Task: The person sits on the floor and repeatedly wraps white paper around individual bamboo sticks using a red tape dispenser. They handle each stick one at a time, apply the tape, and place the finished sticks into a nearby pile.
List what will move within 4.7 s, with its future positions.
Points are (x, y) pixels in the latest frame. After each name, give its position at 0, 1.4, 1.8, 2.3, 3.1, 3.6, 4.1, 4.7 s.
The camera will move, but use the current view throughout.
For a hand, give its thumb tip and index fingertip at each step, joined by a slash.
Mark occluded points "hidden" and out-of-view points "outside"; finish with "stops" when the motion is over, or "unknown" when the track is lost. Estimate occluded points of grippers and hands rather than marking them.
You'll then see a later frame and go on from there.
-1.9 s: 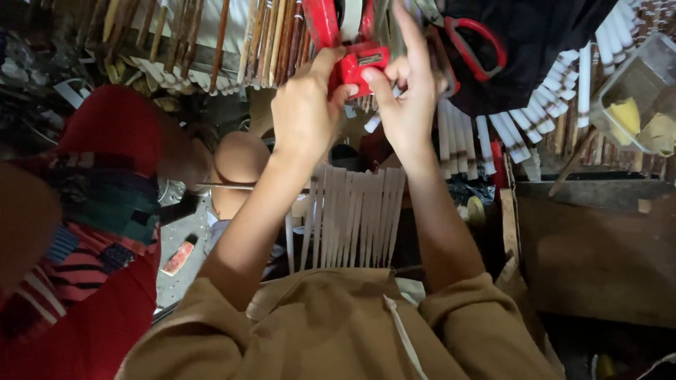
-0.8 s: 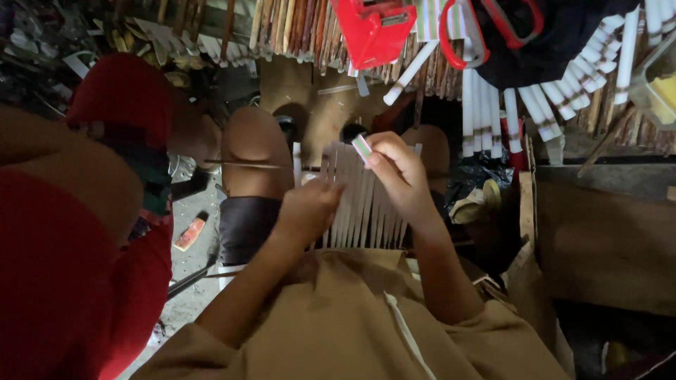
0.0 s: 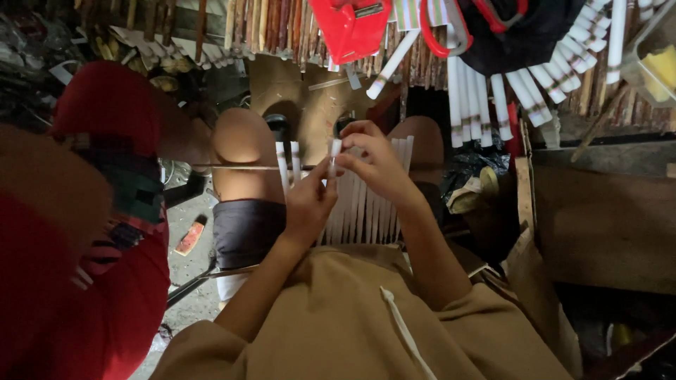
white paper tube: (333, 169) (315, 202) stops
white paper tube: hidden hidden hidden (342, 164) (326, 181) (327, 198) stops
small striped paper labels: hidden (279, 175) hidden hidden hidden (328, 83) hidden hidden
left hand: (335, 172)/(331, 156) (250, 154)/(264, 130) (325, 183)/(322, 157) (343, 176)/(336, 154) (334, 184)/(334, 169) (312, 105)/(305, 73) (355, 45)/(334, 6) (353, 48)/(332, 4)
right hand: (330, 160)/(340, 155) (274, 188)/(271, 129) (354, 143)/(348, 142) (346, 150)/(349, 137) (327, 175)/(325, 146) (373, 5)/outside (373, 25)/(390, 51) (361, 19)/outside

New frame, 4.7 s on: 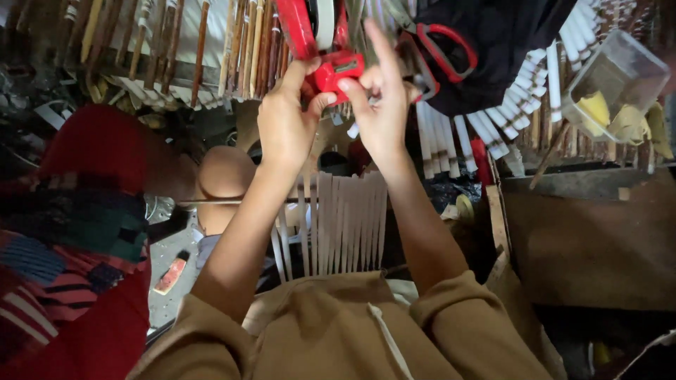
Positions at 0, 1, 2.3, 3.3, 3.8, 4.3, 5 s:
white paper tube: hidden hidden hidden hidden hidden (332, 187) (334, 201)
small striped paper labels: hidden (332, 178) hidden (286, 208) hidden hidden hidden
left hand: (335, 95)/(315, 60) (300, 197)/(307, 199) (332, 215)/(320, 200) (271, 195)/(263, 156) (325, 203)/(316, 197) (329, 221)/(327, 182) (350, 209)/(334, 193)
right hand: (341, 74)/(374, 25) (339, 183)/(340, 189) (323, 200)/(335, 197) (282, 221)/(284, 164) (347, 182)/(342, 179) (362, 184)/(366, 178) (332, 196)/(337, 193)

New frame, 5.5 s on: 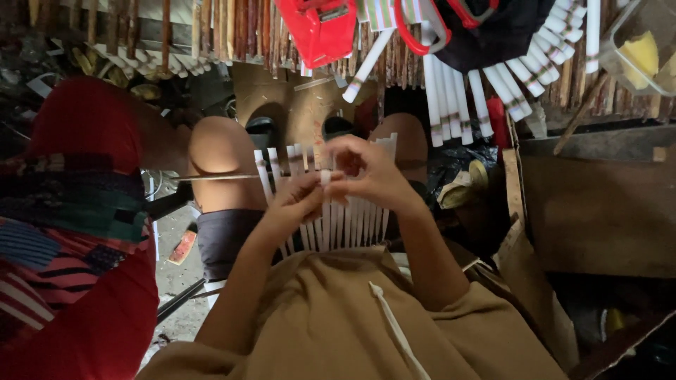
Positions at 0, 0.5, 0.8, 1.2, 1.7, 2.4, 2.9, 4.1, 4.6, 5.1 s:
small striped paper labels: hidden hidden hidden hidden hidden (269, 173) hidden hidden (291, 161) (282, 188)
left hand: (334, 198)/(339, 188) (321, 79)/(294, 37) (313, 56)/(298, 14) (313, 53)/(299, 10) (303, 63)/(276, 34) (225, 159)/(261, 139) (326, 192)/(328, 163) (341, 205)/(335, 187) (287, 164)/(282, 151) (261, 163)/(283, 155)
right hand: (319, 195)/(317, 152) outside/(318, 7) outside/(347, 25) outside (333, 53)/(360, 13) (270, 178)/(292, 182) (378, 158)/(377, 162) (334, 186)/(344, 184) (291, 200)/(307, 127) (278, 198)/(273, 142)

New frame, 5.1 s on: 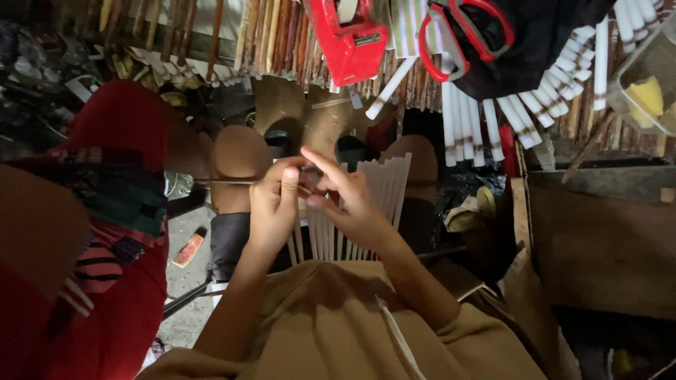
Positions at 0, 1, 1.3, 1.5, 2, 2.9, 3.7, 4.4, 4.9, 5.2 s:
white paper tube: hidden hidden hidden hidden (361, 181) (354, 202) hidden hidden hidden hidden
small striped paper labels: (305, 190) (304, 168) (324, 178) (325, 178) hidden hidden (336, 104) (325, 127) (316, 146) (310, 159)
left hand: (289, 165)/(308, 161) (294, 159)/(307, 171) (314, 172)/(323, 179) (322, 178)/(331, 185) (360, 208)/(357, 168) (372, 205)/(361, 189) (340, 125)/(352, 131) (349, 82)/(368, 74) (343, 106)/(345, 87) (296, 117)/(314, 81)
right hand: (301, 199)/(303, 146) (354, 191)/(367, 141) (331, 180)/(348, 125) (340, 177)/(337, 167) (401, 175)/(398, 172) (358, 190)/(363, 184) (371, 40)/(370, 23) (356, 14)/outside (370, 85)/(400, 47) (317, 169)/(320, 181)

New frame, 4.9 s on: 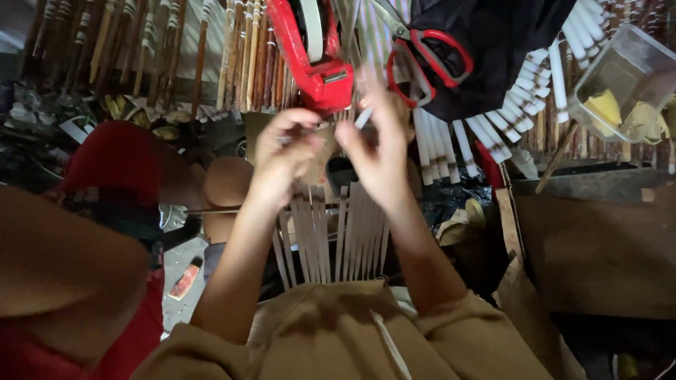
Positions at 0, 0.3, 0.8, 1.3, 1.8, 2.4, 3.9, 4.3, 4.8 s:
white paper tube: hidden hidden hidden (362, 206) (362, 205) (345, 227) hidden hidden hidden
white paper tube: hidden hidden hidden hidden hidden hidden (365, 200) (369, 206) (361, 224)
small striped paper labels: (295, 177) (289, 190) (324, 186) hidden hidden hidden hidden hidden hidden
left hand: (319, 137)/(319, 120) (272, 153)/(288, 119) (286, 182)/(300, 172) (350, 238)/(356, 192) (368, 222)/(366, 202) (360, 230)/(355, 218) (354, 233)/(359, 196) (372, 221)/(370, 201) (376, 233)/(367, 214)
right hand: (342, 117)/(363, 84) (297, 198)/(302, 208) (330, 188)/(332, 183) (388, 201)/(393, 201) (365, 202)/(368, 201) (352, 218)/(360, 216) (398, 198)/(394, 192) (384, 200)/(388, 192) (368, 213)/(373, 208)

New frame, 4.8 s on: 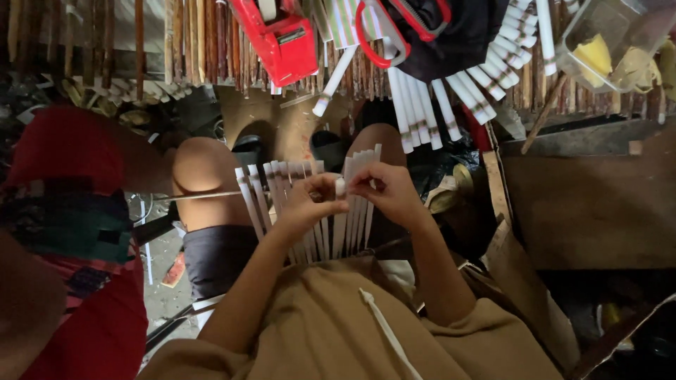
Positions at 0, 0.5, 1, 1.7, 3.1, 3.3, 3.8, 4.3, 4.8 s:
white paper tube: hidden hidden hidden hidden hidden (342, 176) (353, 183) (332, 209) (300, 224)
left hand: (357, 209)/(346, 189) (345, 206)/(351, 198) (283, 74)/(258, 37) (276, 74)/(255, 36) (339, 205)/(339, 206) (336, 208)/(339, 195) (354, 199)/(351, 179) (351, 221)/(338, 205) (290, 187)/(286, 172)
right hand: (346, 189)/(351, 183) (314, 214)/(315, 153) (260, 7)/(280, 41) (253, 1)/outside (385, 181)/(380, 188) (382, 171)/(383, 173) (357, 170)/(360, 170) (340, 201)/(350, 195) (288, 222)/(304, 143)

